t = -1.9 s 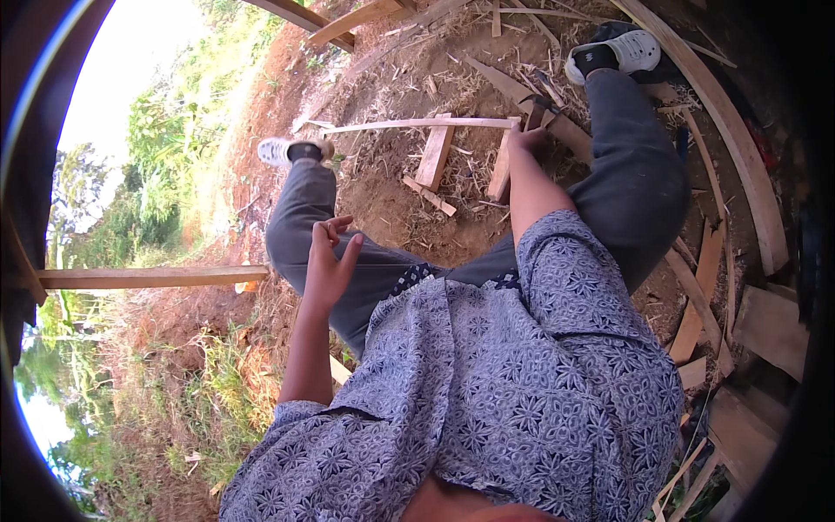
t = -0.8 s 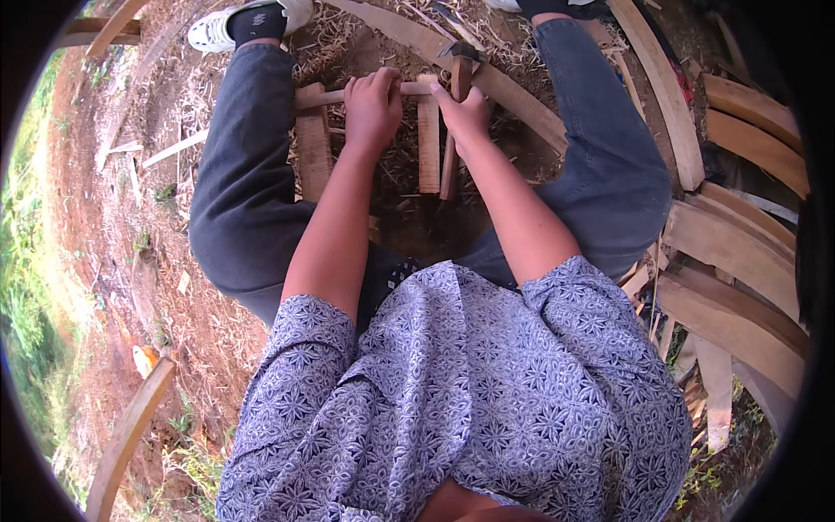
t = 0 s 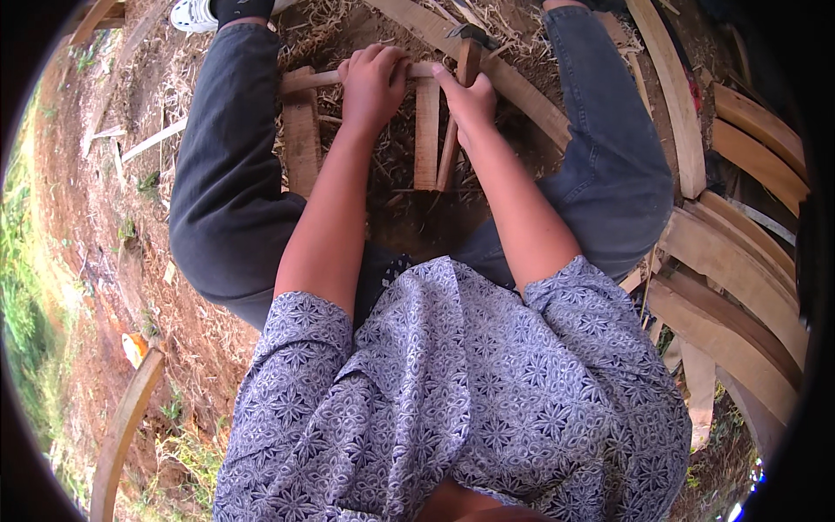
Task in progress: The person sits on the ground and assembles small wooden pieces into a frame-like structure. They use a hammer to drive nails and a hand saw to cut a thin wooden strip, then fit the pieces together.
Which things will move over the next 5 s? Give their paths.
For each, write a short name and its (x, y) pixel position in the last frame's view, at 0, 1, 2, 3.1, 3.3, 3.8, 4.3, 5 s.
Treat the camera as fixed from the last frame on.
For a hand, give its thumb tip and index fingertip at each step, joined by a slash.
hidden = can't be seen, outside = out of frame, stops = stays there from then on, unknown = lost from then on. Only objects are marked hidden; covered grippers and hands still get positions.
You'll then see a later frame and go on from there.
claw hammer with wooden handle: (462, 98) (460, 98) (491, 123) (476, 119) (472, 137) (481, 114) (468, 138) (503, 144)
left hand: (406, 60)/(406, 53) (426, 66)/(426, 59) (429, 68)/(430, 61) (429, 68)/(428, 62) (429, 69)/(427, 64) (432, 70)/(429, 64) (429, 70)/(427, 64) (390, 74)/(390, 60)
right hand: (435, 67)/(452, 78) (433, 68)/(452, 75) (478, 104)/(475, 121) (460, 102)/(448, 98) (458, 101)/(450, 110) (460, 101)/(451, 99) (452, 103)/(446, 110) (504, 103)/(481, 108)

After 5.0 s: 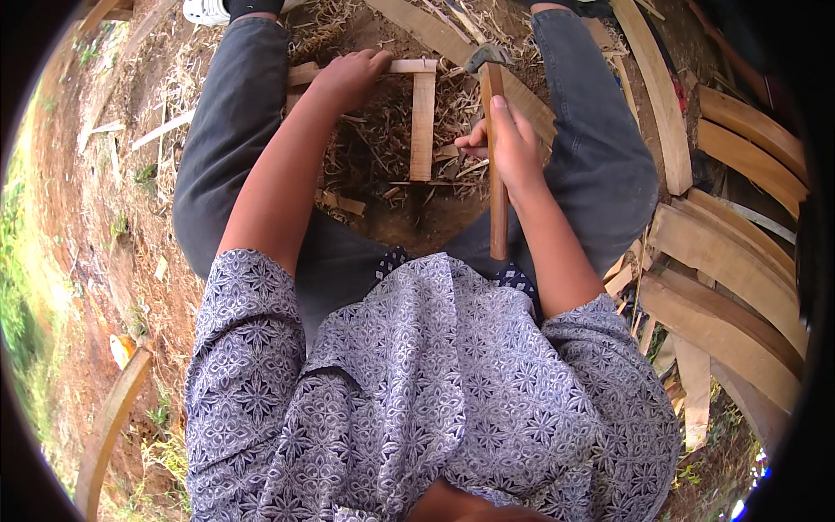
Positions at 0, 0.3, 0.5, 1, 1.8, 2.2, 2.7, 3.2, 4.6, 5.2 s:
claw hammer with wooden handle: (496, 137) (488, 140) (482, 140) (469, 113) (484, 87) (498, 79) (472, 116) (466, 120) (543, 52) (497, 90)
left hand: (387, 74)/(388, 61) (395, 74)/(385, 64) (396, 75)/(384, 66) (403, 72)/(388, 65) stops
right hand: (497, 97)/(474, 104) (485, 100)/(467, 108) (465, 104)/(457, 109) (462, 88)/(466, 63) (458, 85)/(472, 52) (472, 79)/(482, 52) (467, 87)/(471, 69) (454, 88)/(457, 83) (494, 54)/(492, 57) (478, 68)/(479, 72)

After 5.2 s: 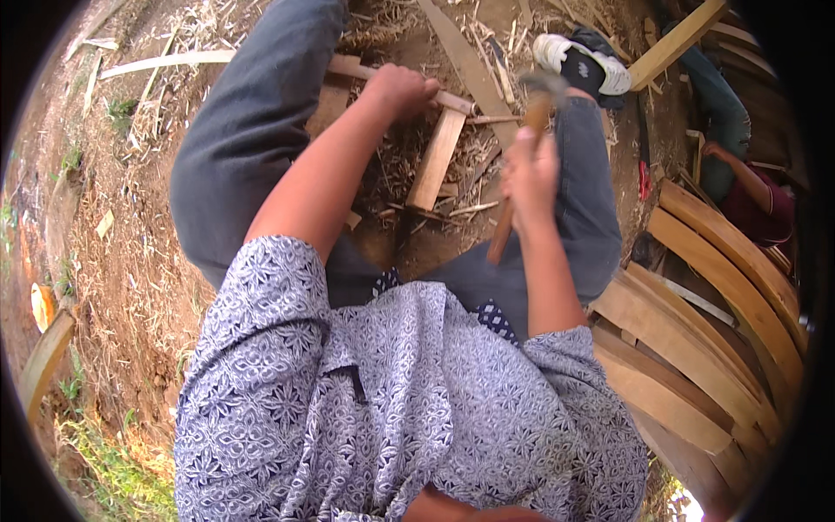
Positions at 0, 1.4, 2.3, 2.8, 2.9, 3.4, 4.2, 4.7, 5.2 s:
claw hammer with wooden handle: (524, 154) (496, 157) (531, 119) (488, 155) (507, 138) (509, 174) (415, 177) (411, 156) (443, 139)
long thin wooden strip: (331, 64) (334, 66) (326, 72) (327, 73) (326, 74) (326, 75) (225, 178) (226, 179) (236, 182)
short rectangular wooden block: (437, 158) (437, 158) (437, 158) (437, 158) (437, 158) (426, 156) (352, 146) (357, 128) (377, 119)
left hand: (432, 99)/(420, 88) (438, 103)/(424, 95) (432, 102)/(416, 94) (432, 101)/(414, 93) (429, 102)/(412, 94) (416, 99)/(409, 93) (296, 112)/(271, 115) (296, 107)/(276, 116) (308, 109)/(289, 117)
right hand: (519, 131)/(513, 132) (495, 127)/(497, 139) (505, 107)/(501, 117) (480, 118)/(482, 134) (490, 114)/(489, 135) (500, 147)/(492, 161) (374, 173)/(402, 159) (378, 162)/(403, 142) (411, 143)/(433, 124)

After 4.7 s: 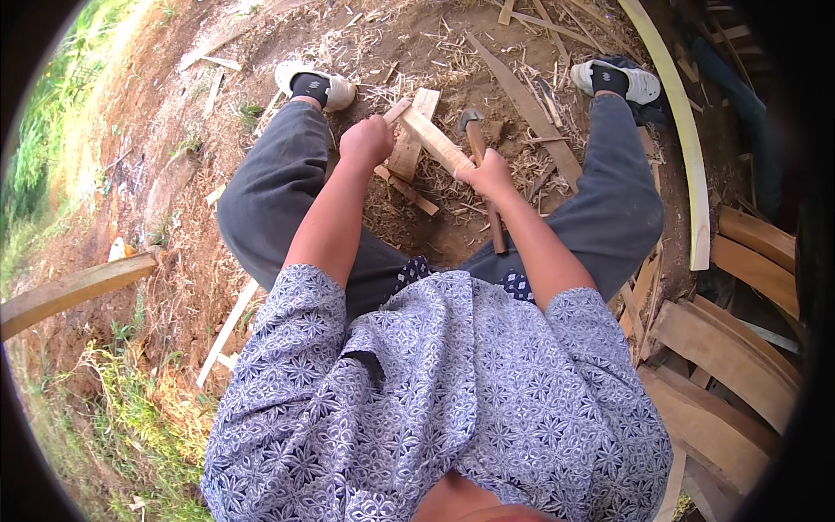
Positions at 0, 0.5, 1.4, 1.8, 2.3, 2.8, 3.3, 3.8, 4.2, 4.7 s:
claw hammer with wooden handle: (484, 172) (511, 159) (446, 115) (458, 135) (464, 137) (458, 130) (446, 111) (528, 166) (507, 157) (529, 151)
long thin wooden strip: (331, 172) (339, 177) (343, 186) (347, 182) (348, 183) (344, 186) (338, 184) (340, 172) (356, 127) (458, 51)
short rectangular wooden block: (438, 142) (453, 137) (435, 137) (424, 130) (427, 130) (424, 131) (444, 136) (455, 141) (485, 120) (617, 52)
left hand: (392, 124)/(377, 131) (401, 127)/(386, 134) (400, 134)/(393, 136) (401, 131)/(397, 133) (399, 134)/(398, 133) (397, 134)/(395, 135) (395, 133)/(388, 135) (392, 160)/(368, 153) (398, 125)/(384, 122) (511, 38)/(489, 34)
right hand: (456, 173)/(478, 161) (483, 160)/(502, 148) (425, 96)/(435, 85) (439, 120)/(447, 107) (441, 110)/(456, 101) (440, 119)/(451, 113) (433, 116)/(442, 115) (515, 140)/(519, 151) (507, 129)/(499, 144) (535, 131)/(523, 142)

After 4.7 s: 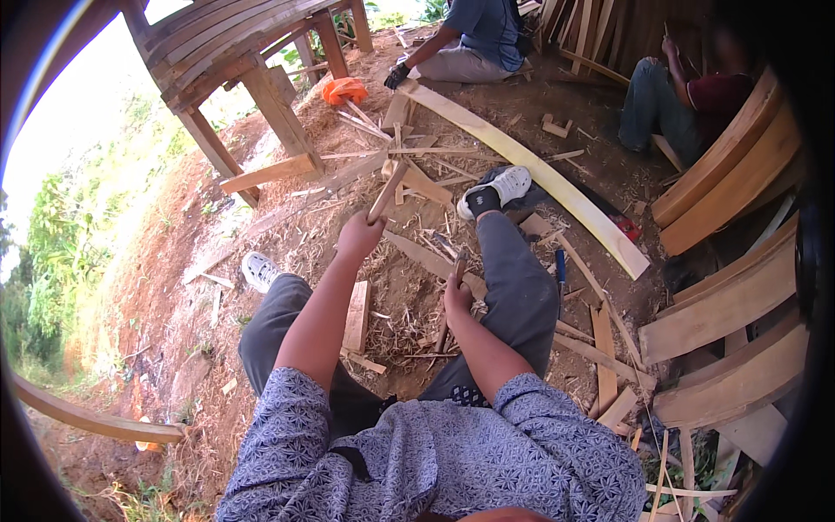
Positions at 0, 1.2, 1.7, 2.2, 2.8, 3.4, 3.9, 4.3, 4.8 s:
claw hammer with wooden handle: (454, 290) (437, 309) (451, 317) (443, 324) stops
long thin wooden strip: (359, 241) (253, 219) (247, 191) (308, 172) (339, 168) (324, 166) (329, 164) (455, 175) (446, 175)
short rectangular wooden block: (425, 185) (121, 97) (198, 18) outside outside outside outside (638, 80) (653, 305)
left hand: (386, 216)/(376, 219) (183, 153)/(201, 156) (213, 134)/(231, 144) (306, 94)/(323, 111) (345, 90)/(360, 107) (325, 86)/(338, 106) (329, 96)/(341, 93) (358, 271)/(358, 246) (274, 288)/(289, 273)
right hand: (453, 272)/(453, 285) (426, 310)/(439, 298) (438, 302)/(451, 290) outside outside outside (447, 10)/outside (638, 119)/(646, 99) (632, 322)/(631, 318)

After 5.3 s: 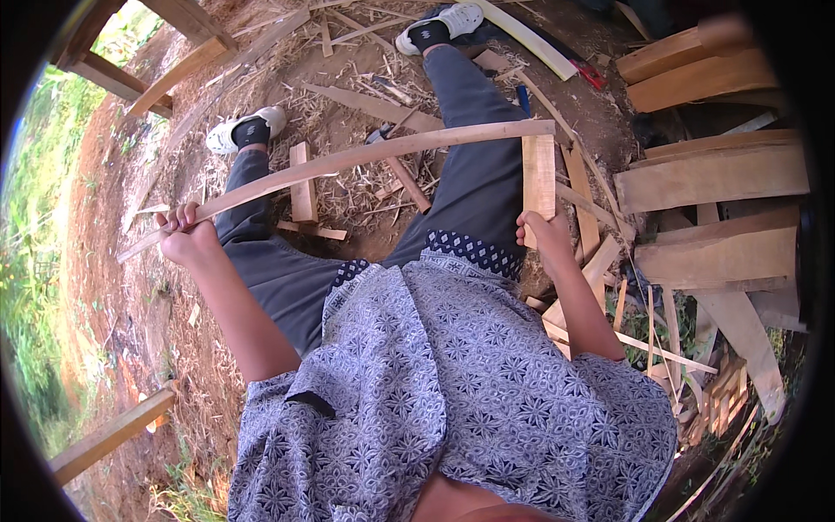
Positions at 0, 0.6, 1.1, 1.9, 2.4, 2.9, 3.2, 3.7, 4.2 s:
long thin wooden strip: (337, 161) (329, 169) (324, 117) (213, 196) (219, 201) (206, 205) (219, 195) (213, 179) (219, 189)
short rectangular wooden block: (539, 187) (530, 184) (541, 127) (347, 143) (325, 183) (311, 197) (330, 191) (341, 174) (346, 157)
hand saw with red handle: (571, 60) (571, 60) (571, 60) (571, 60) (571, 60) (571, 60) (567, 53) (567, 56) (585, 47)
left hand: (164, 222)/(160, 215) (156, 249)/(156, 234) (184, 219)/(205, 201) (242, 183)/(225, 173) (221, 200)/(212, 200) (213, 204)/(200, 203) (220, 201)/(207, 202) (227, 182)/(215, 180) (241, 180)/(227, 183)
right hand: (525, 213)/(526, 208) (521, 211)/(522, 207) (536, 153)/(538, 151) (342, 164)/(365, 166) (522, 41)/(509, 49) (592, 97)/(596, 94) (593, 97)/(600, 89) (598, 99)/(606, 96) (618, 79)/(617, 91)

